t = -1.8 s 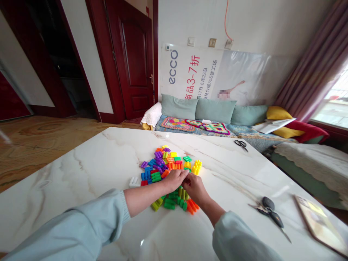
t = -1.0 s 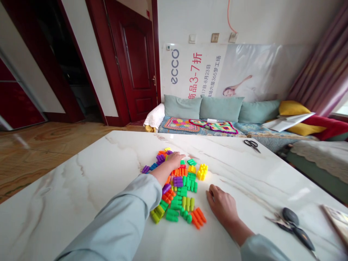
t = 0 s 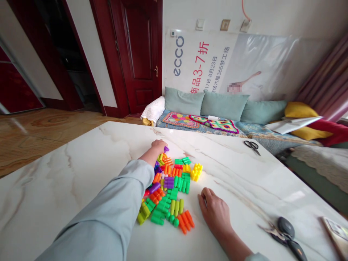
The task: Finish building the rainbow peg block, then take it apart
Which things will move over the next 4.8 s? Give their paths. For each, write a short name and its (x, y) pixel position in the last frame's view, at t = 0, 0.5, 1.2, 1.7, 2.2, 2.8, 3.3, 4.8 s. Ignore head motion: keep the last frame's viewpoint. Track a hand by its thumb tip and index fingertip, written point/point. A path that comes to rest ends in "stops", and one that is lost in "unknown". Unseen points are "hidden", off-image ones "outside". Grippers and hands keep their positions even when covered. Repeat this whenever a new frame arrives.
yellow three-peg piece: hidden hidden hidden hidden (187, 169) (183, 190) (178, 206) (197, 178)
yellow three-peg piece: (162, 147) (163, 148) hidden hidden hidden (176, 192) (168, 212) (149, 219)
left hand: (165, 150)/(166, 147) (163, 151)/(164, 146) (169, 168)/(172, 167) (189, 169)/(191, 166) (186, 171)/(189, 166) (183, 191)/(189, 176) (178, 202)/(189, 191) (161, 209)/(168, 205)
right hand: (202, 195)/(203, 200) (202, 194)/(203, 199) (202, 193)/(202, 196) (202, 193)/(203, 197) (202, 193)/(203, 196) (200, 179)/(193, 189) (180, 198)/(186, 194) (195, 179)/(202, 166)

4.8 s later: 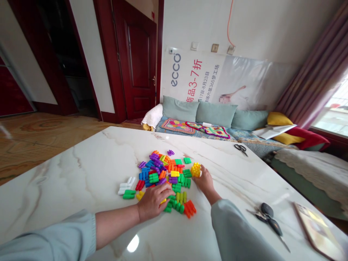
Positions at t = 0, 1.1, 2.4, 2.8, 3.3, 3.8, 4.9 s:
yellow three-peg piece: (163, 202) (163, 201) (170, 176) (172, 179) (182, 178) (196, 174) (195, 174)
left hand: (169, 199)/(174, 196) (169, 200)/(174, 196) (170, 171)/(173, 168) (177, 181)/(173, 175) (174, 184)/(177, 180) (172, 201)/(176, 203) (174, 175)/(178, 171)
right hand: (194, 177)/(200, 165) (188, 174)/(186, 174) (172, 178)/(173, 179) (174, 184)/(175, 178) (185, 182)/(185, 174) (197, 179)/(200, 170) (183, 180)/(182, 178)

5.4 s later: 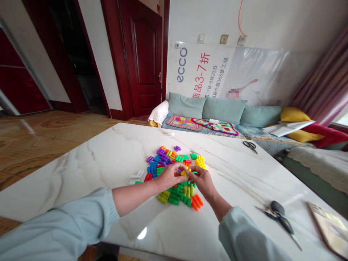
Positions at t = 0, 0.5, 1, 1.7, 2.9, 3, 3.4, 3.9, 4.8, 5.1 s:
yellow three-peg piece: (185, 173) (198, 167) (206, 174) (203, 171) stops
yellow three-peg piece: hidden (150, 191) (163, 177) (191, 206) (184, 190) (184, 191) (184, 197) (183, 190) (203, 174) (200, 173)
orange three-peg piece: (197, 202) (197, 202) (197, 202) (200, 191) stops
left hand: (188, 178)/(187, 170) (145, 200)/(156, 191) (165, 171)/(164, 178) (193, 211)/(197, 205) (188, 195)/(186, 185) (187, 197)/(183, 182) (188, 204)/(183, 194) (187, 194)/(181, 188) (181, 200)/(185, 200) (182, 200)/(185, 201)
right hand: (186, 170)/(187, 171) (198, 165)/(199, 166) (208, 177)/(207, 173) (204, 173)/(207, 175) (185, 177)/(186, 180) (181, 184)/(183, 181) (184, 195)/(184, 191) (186, 193)/(184, 189) (204, 176)/(205, 174) (199, 176)/(203, 183)

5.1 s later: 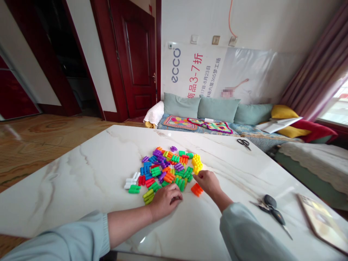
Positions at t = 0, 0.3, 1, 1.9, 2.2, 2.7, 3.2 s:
yellow three-peg piece: (196, 173) (196, 173) (196, 173) (193, 169) (193, 168) (192, 166) (192, 165)
right hand: (195, 175)/(199, 182) (191, 177)/(188, 176) (196, 167)/(196, 171) (192, 179)/(192, 174) (192, 179)/(192, 172) (189, 174)/(188, 171) (184, 176)/(183, 167)

